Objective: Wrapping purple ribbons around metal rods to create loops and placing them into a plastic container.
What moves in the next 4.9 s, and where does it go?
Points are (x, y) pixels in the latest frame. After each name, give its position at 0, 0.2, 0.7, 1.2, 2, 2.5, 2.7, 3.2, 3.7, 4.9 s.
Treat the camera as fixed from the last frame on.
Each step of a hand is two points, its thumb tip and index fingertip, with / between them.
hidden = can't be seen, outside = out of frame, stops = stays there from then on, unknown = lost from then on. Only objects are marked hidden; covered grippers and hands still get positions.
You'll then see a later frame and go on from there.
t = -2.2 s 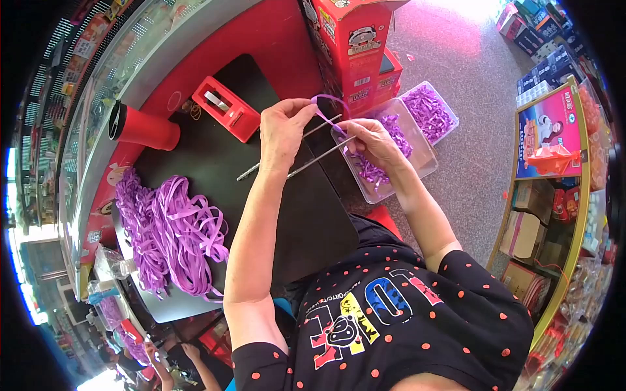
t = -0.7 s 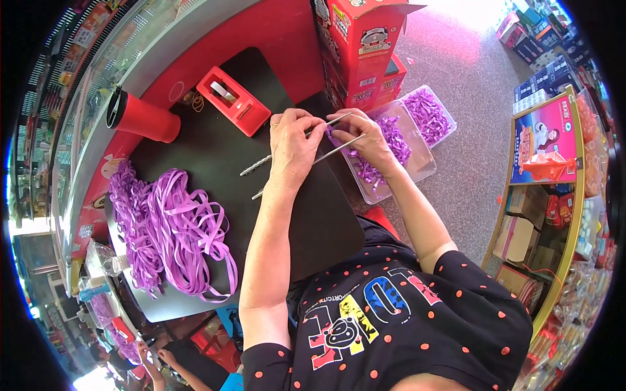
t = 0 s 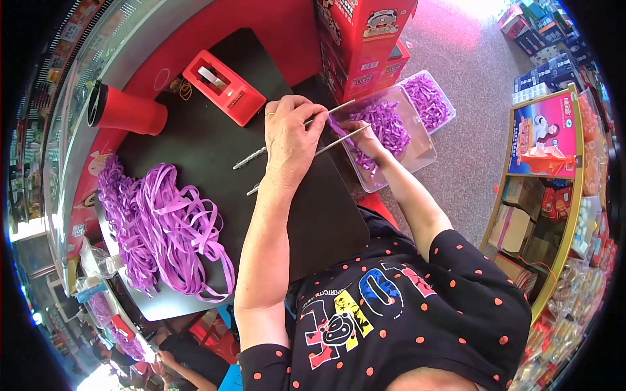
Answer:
purple ribbon: (338, 130) (338, 133) (337, 135) (340, 134) (331, 134) (337, 137) (332, 133) (329, 141) (333, 147) (357, 167)
right hand: (341, 133)/(339, 128) (344, 136)/(339, 133) (340, 147)/(336, 145) (342, 142)/(337, 140) (338, 149)/(336, 146) (329, 137)/(325, 136) (332, 145)/(331, 142) (342, 167)/(338, 163) (354, 184)/(348, 179) (389, 233)/(385, 216)

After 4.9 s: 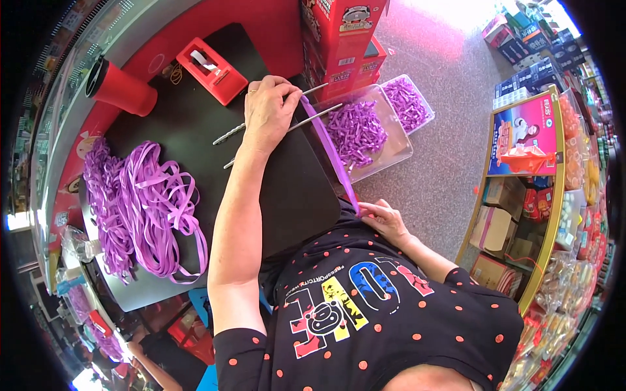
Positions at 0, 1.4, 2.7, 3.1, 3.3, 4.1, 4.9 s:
purple ribbon: (331, 152) (289, 65) (322, 133) (328, 140) (328, 137) (300, 89) (307, 110)
left hand: (298, 94)/(296, 92) (298, 104)/(299, 96) (295, 103)/(298, 94) (294, 102)/(297, 93) (295, 102)/(298, 93) (285, 96)/(280, 83) (279, 96)/(286, 85)
right hand: (365, 220)/(360, 204) outside (359, 164)/(347, 156) (382, 177)/(363, 166) (388, 177)/(367, 161) (316, 35)/(295, 38) (333, 129)/(323, 123)

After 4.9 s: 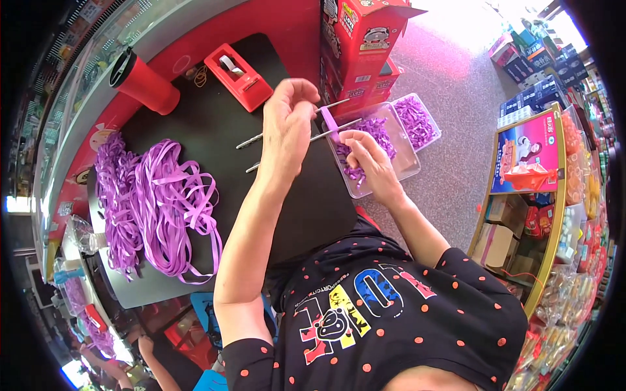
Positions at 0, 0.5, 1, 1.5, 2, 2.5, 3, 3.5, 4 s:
piece of clear tape: hidden hidden hidden hidden (243, 68) (240, 60) (258, 79) (274, 87) (350, 129)
left hand: (308, 107)/(315, 97) (350, 138)/(370, 141) (320, 131)/(345, 126) (318, 137)/(343, 130) (325, 136)/(347, 131) (328, 135)/(350, 129) (326, 134)/(348, 130) (326, 133)/(350, 126) (350, 138)/(349, 124)
right hand: (354, 142)/(343, 136) (351, 114)/(347, 107) (368, 116)/(354, 114) (345, 88)/(331, 84) (248, 64)/(255, 70) (246, 58)/(255, 63) (267, 81)/(273, 85) (274, 86)/(282, 81) (360, 131)/(355, 128)

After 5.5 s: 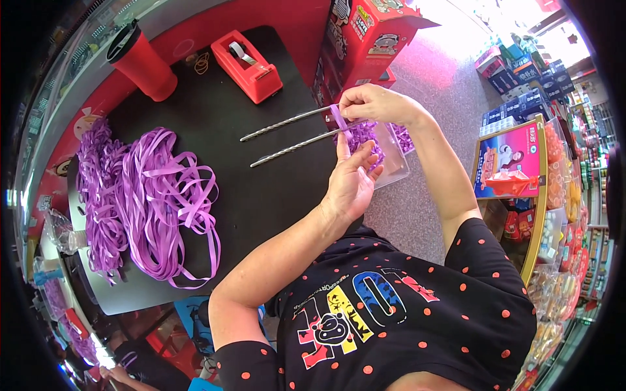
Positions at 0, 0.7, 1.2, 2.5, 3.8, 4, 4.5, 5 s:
right hand: (345, 116)/(345, 118) (347, 113)/(349, 113) (342, 115)/(349, 111) (339, 116)/(323, 115) (358, 109)/(352, 118) (356, 108)/(351, 117) (334, 123)/(327, 128) (330, 124)/(325, 131)

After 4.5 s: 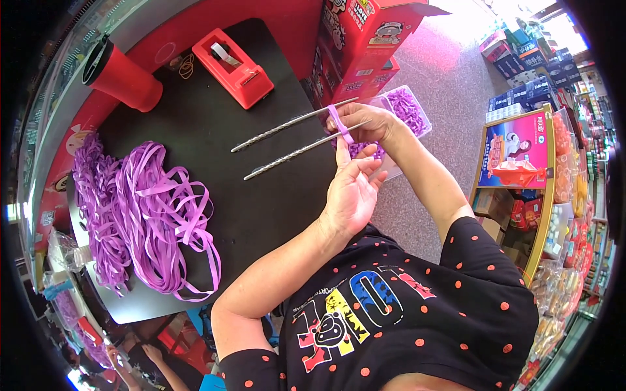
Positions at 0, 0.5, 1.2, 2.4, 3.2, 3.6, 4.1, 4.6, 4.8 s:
left hand: (368, 160)/(345, 132) (369, 160)/(346, 132) (373, 158)/(349, 129) (329, 148)/(296, 109) (267, 157)/(256, 139) (164, 238)/(160, 235) (195, 262)/(185, 259) (220, 290)/(214, 292) (211, 295)/(202, 297)
right hand: (334, 122)/(328, 127) (330, 122)/(325, 128) (340, 120)/(354, 119) (329, 110)/(328, 111) (378, 155)/(373, 156) (383, 190)/(382, 190) (387, 185)/(383, 183) (373, 148)/(365, 142) (229, 177)/(218, 169)

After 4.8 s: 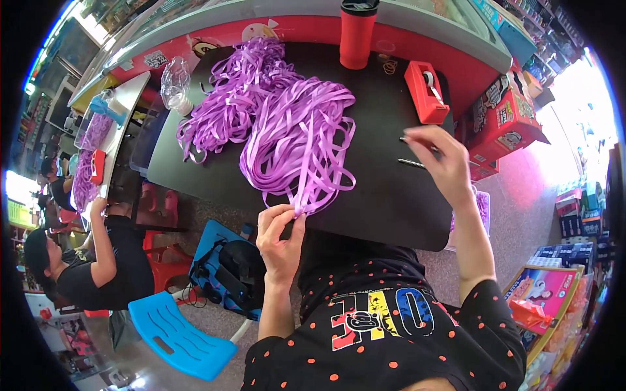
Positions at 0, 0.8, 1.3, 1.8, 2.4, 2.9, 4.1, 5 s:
purple ribbon: hidden (340, 110) (485, 136) (496, 176) (504, 184) (460, 161) (452, 169) (449, 170)
left hand: (300, 218)/(294, 213) (284, 211)/(284, 205) (355, 173)/(358, 165) (499, 162)/(497, 164) (512, 176)/(506, 174) (462, 153)/(457, 147) (459, 159)/(458, 156) (459, 160)/(458, 156)
right hand: (416, 145)/(413, 136) (350, 113)/(346, 101) (523, 125)/(523, 108) (505, 168)/(504, 153) (517, 196)/(511, 191) (460, 171)/(454, 171) (453, 167)/(451, 160) (448, 170)/(447, 165)

